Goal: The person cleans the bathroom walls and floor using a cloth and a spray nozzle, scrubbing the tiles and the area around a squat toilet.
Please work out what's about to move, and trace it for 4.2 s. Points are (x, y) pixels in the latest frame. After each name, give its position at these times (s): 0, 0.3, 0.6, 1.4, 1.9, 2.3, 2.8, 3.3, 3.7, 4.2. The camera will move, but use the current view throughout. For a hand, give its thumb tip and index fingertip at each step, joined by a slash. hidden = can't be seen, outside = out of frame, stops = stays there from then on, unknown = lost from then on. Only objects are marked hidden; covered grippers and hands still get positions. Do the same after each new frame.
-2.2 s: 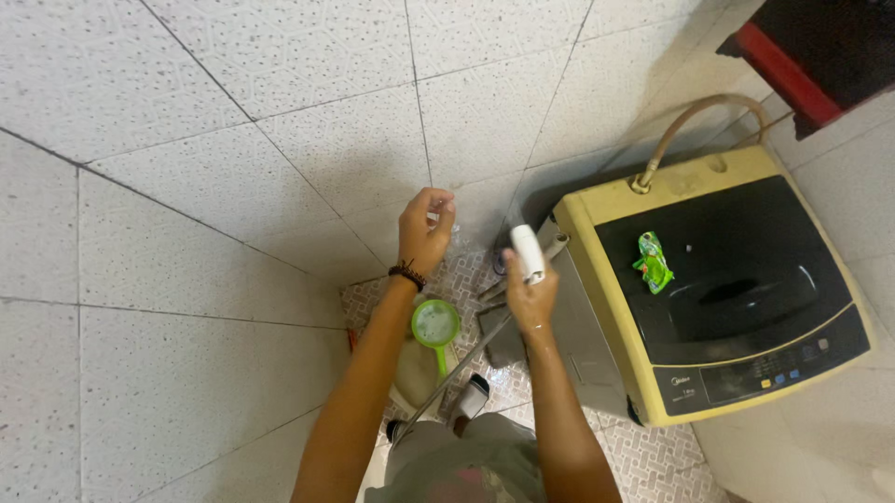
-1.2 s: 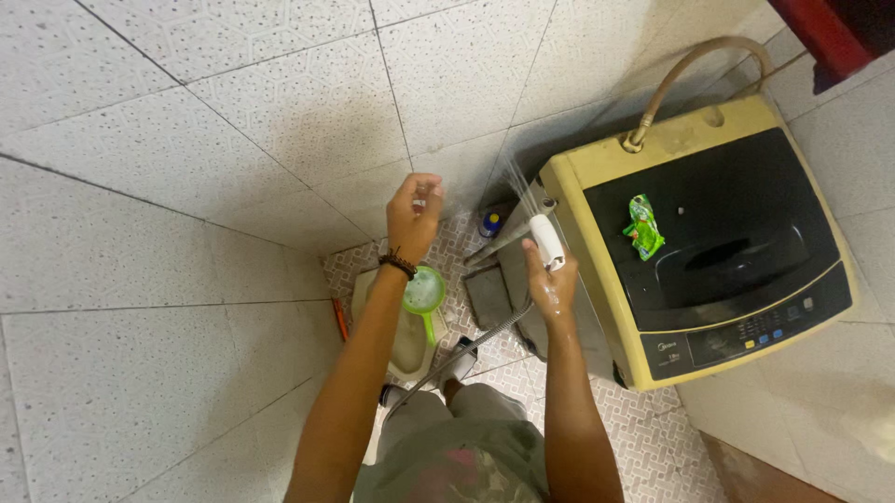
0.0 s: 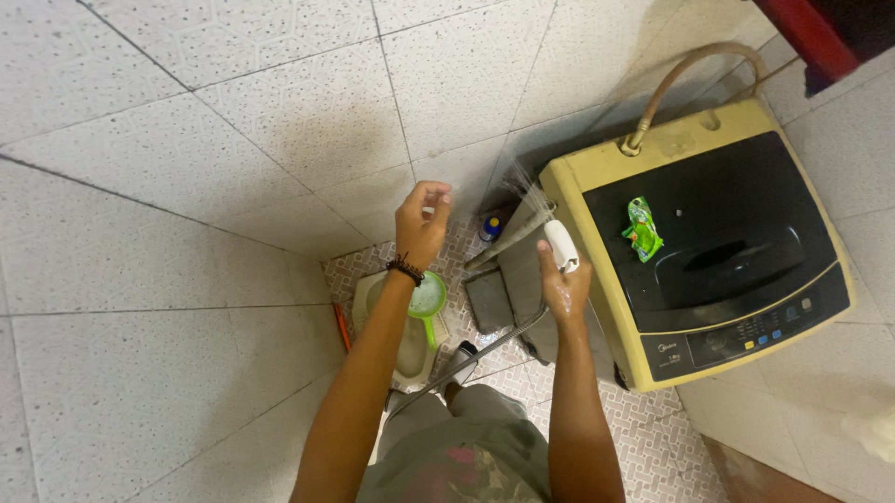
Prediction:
white spray nozzle with hose: (561, 246) (565, 246) (566, 248) (557, 241) (560, 245) (526, 251) (444, 258) (354, 262) (345, 275) (343, 288)
left hand: (447, 197)/(448, 191) (448, 195)/(449, 189) (452, 199)/(453, 192) (470, 207)/(466, 185) (465, 210)/(461, 185) (451, 234)/(446, 208) (403, 267)/(389, 251) (340, 271)/(325, 256) (331, 298)/(319, 284) (325, 315)/(314, 298)
right hand: (540, 245)/(551, 234) (544, 245)/(554, 236) (545, 247)/(557, 236) (536, 240)/(547, 237) (540, 246)/(553, 237) (509, 250)/(520, 248) (427, 259)/(434, 263) (332, 270)/(342, 268) (325, 287)/(337, 282) (326, 297)/(338, 296)

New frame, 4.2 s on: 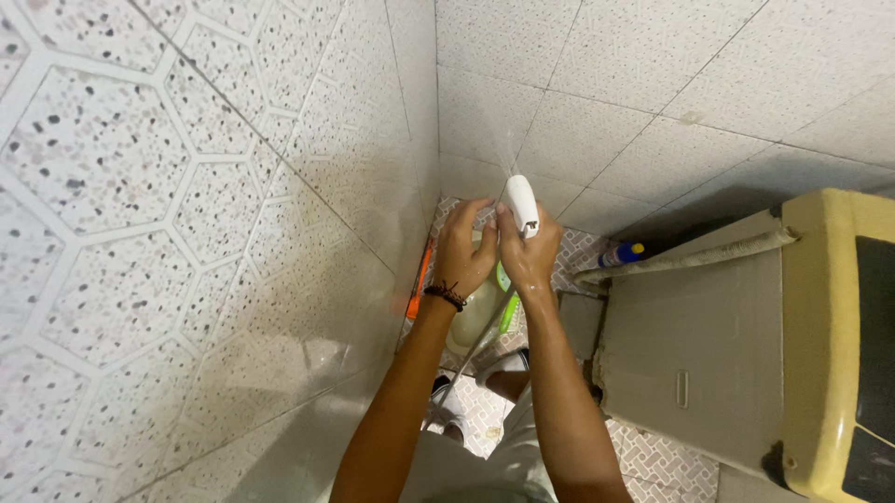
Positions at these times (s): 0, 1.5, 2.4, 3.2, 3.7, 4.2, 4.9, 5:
white spray nozzle with hose: (523, 205) (520, 292) (556, 310) (609, 340) (648, 362) (679, 372) (640, 348) (630, 343)
left hand: (490, 223)/(488, 200) (494, 290)/(489, 271) (511, 296)/(509, 276) (565, 316)/(566, 295) (598, 331)/(600, 311) (631, 336)/(634, 315) (614, 324)/(616, 304) (607, 321)/(608, 301)
right hand: (502, 205)/(508, 212) (502, 294)/(511, 294) (539, 309)/(546, 308) (594, 336)/(597, 340) (633, 355)/(636, 363) (664, 363)/(665, 369) (624, 344)/(626, 345) (614, 339)/(615, 341)

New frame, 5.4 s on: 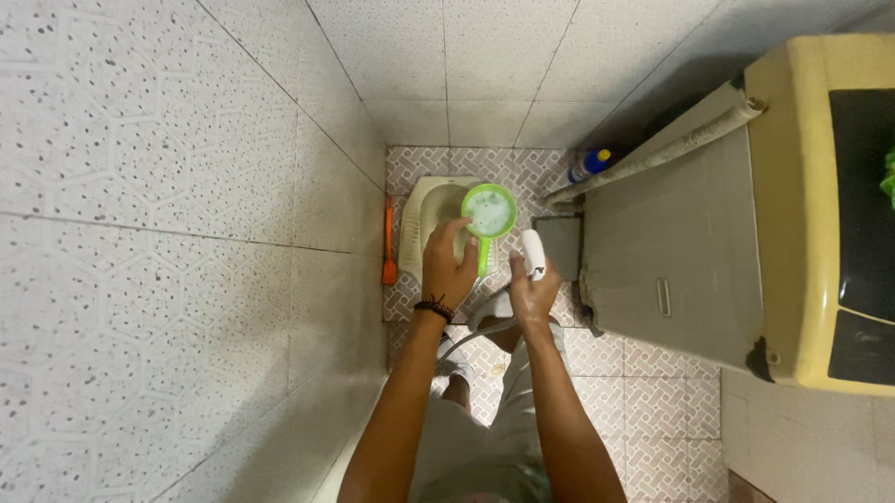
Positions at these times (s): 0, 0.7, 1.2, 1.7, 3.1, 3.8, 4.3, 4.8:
white spray nozzle with hose: (534, 254) (437, 249) (426, 249) (428, 249) (570, 258) (496, 201) (347, 7) hidden
left hand: (472, 243)/(467, 221) (406, 243)/(397, 223) (384, 245)/(374, 225) (388, 243)/(377, 223) (477, 243)/(470, 216) (417, 181)/(402, 139) outside unknown
right hand: (514, 254)/(521, 258) (423, 255)/(428, 251) (408, 259)/(418, 249) (410, 253)/(420, 245) (538, 255)/(545, 254) (464, 200)/(473, 205) (236, 10)/(274, 34) unknown

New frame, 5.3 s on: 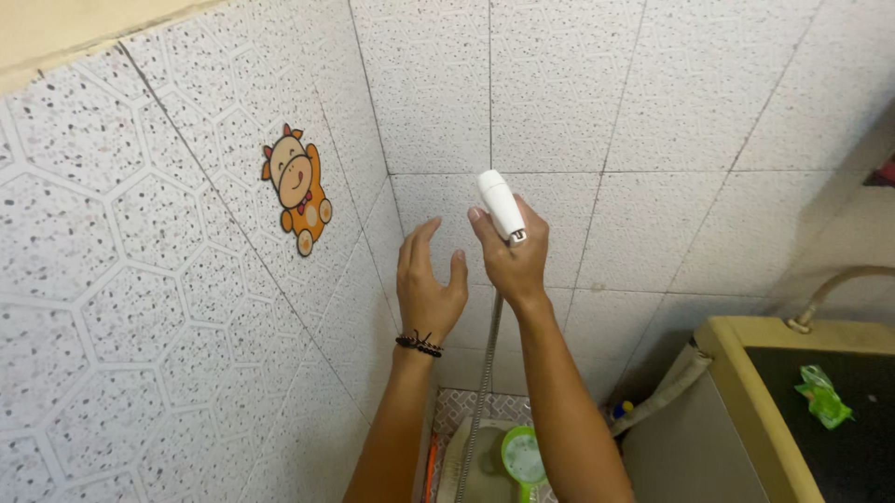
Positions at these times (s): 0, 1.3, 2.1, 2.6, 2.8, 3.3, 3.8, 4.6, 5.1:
white spray nozzle with hose: (502, 207) (736, 381) (704, 478) (712, 486) (709, 481) (700, 488) outside outside outside
left hand: (458, 252)/(437, 221) (630, 373)/(614, 339) (616, 440)/(596, 471) (648, 465)/(638, 468) (652, 476)/(642, 478) outside outside outside outside
right hand: (480, 209)/(483, 214) (698, 378)/(708, 380) (678, 479)/(683, 474) (682, 484)/(681, 481) (680, 480)/(676, 484) (674, 490)/(673, 496) outside outside outside

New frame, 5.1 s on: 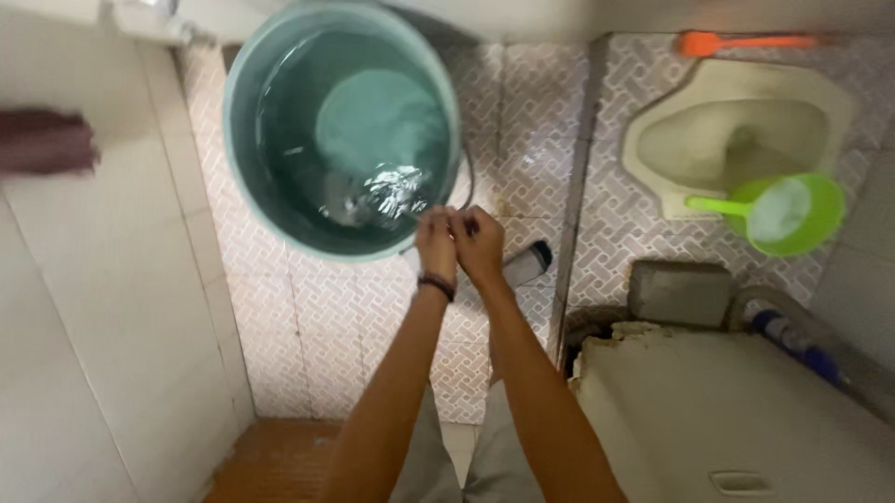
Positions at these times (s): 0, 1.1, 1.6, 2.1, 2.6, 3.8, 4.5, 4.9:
orange toilet brush: (741, 42) (741, 42) (741, 42) (652, 152) (711, 236) (744, 292) stops
dark scouring cloth: hidden hidden hidden (739, 264) hidden (693, 256) outside hidden
left hand: (439, 213)/(444, 212) (737, 270)/(737, 263) (706, 215)/(707, 214) (666, 163)/(667, 148) (745, 226)/(758, 219) (706, 249)/(721, 238) outside unknown
right hand: (453, 217)/(457, 220) (739, 273)/(745, 273) (719, 259)/(722, 263) (710, 174)/(714, 168) (743, 241)/(745, 232) (681, 256)/(682, 253) outside unknown

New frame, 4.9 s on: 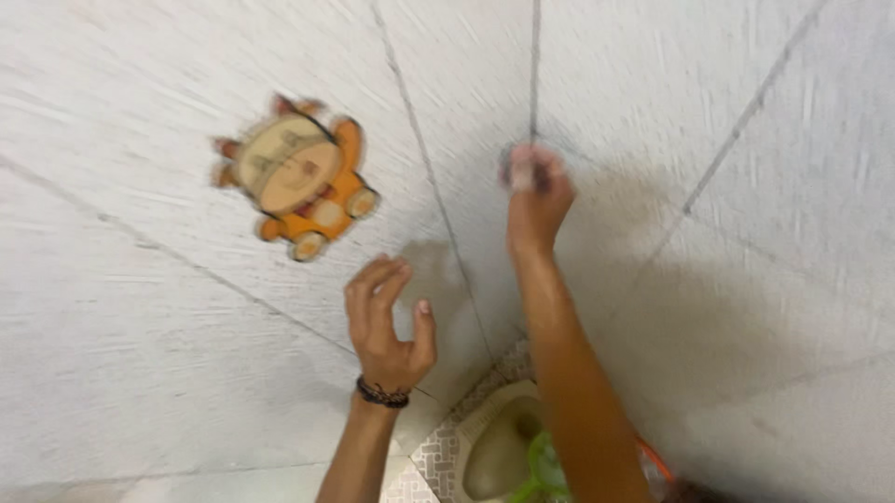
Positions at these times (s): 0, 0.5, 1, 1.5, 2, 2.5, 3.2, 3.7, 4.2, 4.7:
dark scouring cloth: (523, 166) (410, 97) (354, 67) (305, 73) outside (93, 61) outside outside outside (249, 19)
left hand: (417, 297)/(406, 269) (290, 184)/(256, 138) (272, 175)/(229, 126) (231, 151)/(188, 103) (167, 218)/(136, 171) (73, 256)/(2, 204) (66, 268)/outside (63, 183)/outside (100, 182)/(30, 110) (108, 182)/(40, 113)
right hand: (520, 154)/(519, 156) (414, 87)/(424, 33) (355, 94)/(361, 27) (319, 100)/(326, 34) (173, 47)/outside (163, 93)/(102, 0) (69, 62)/outside outside (244, 44)/outside (258, 61)/outside

